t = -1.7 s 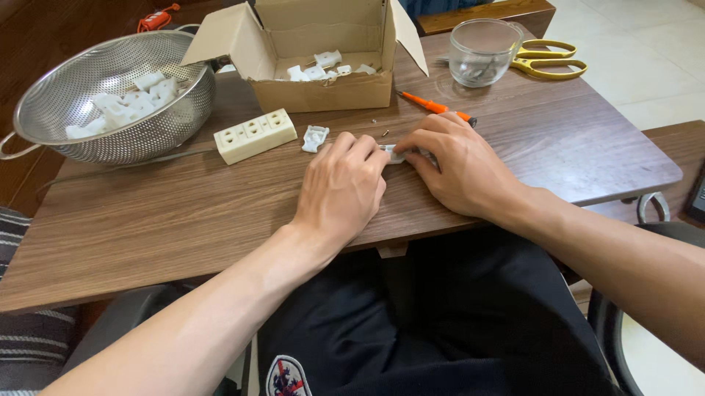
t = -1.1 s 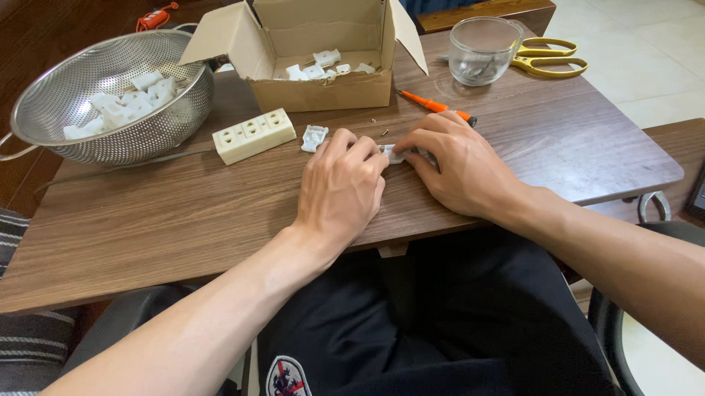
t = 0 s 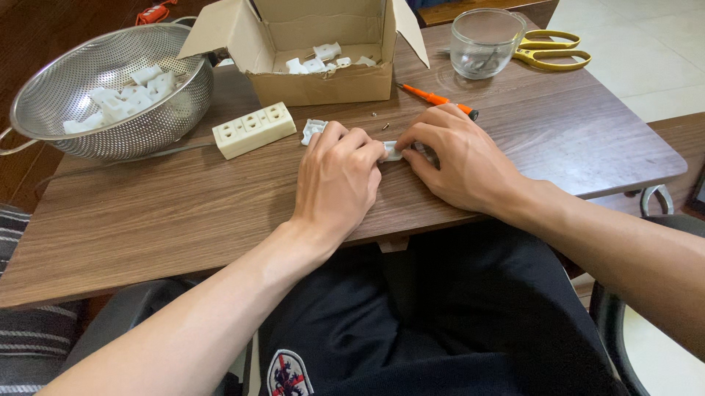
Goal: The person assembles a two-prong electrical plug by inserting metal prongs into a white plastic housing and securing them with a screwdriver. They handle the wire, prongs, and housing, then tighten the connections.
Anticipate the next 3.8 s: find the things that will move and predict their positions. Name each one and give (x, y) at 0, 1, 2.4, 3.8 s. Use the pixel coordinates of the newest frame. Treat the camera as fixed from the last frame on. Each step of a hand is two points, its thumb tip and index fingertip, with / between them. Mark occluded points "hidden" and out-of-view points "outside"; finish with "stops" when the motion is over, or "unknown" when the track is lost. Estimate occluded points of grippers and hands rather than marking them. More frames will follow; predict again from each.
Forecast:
white plug cover half: (313, 130) (313, 130) (324, 139) (331, 135)
left hand: (368, 165)/(379, 163) (378, 164)/(380, 159) (327, 146)/(332, 136) (321, 148)/(336, 133)

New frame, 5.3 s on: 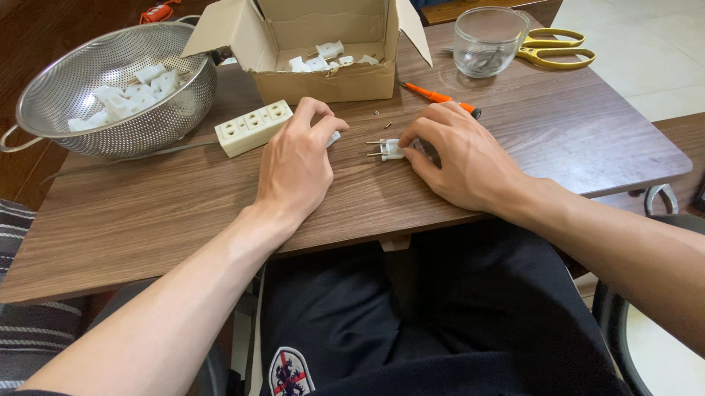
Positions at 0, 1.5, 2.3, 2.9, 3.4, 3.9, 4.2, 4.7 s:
white plug cover half: (333, 137) (405, 133) (401, 144) (400, 148) (398, 147) (402, 148) (402, 148) (393, 151)
left hand: (315, 143)/(342, 134) (375, 136)/(376, 114) (384, 167)/(388, 122) (384, 167)/(389, 146) (386, 162)/(381, 151) (389, 161)/(393, 148) stops
right hand: (409, 156)/(407, 147) (402, 148)/(413, 127) (403, 159)/(400, 143) (404, 161)/(402, 150) (390, 96)/(386, 97) (390, 111)/(381, 117) (381, 114)/(388, 118) (396, 136)/(401, 130)

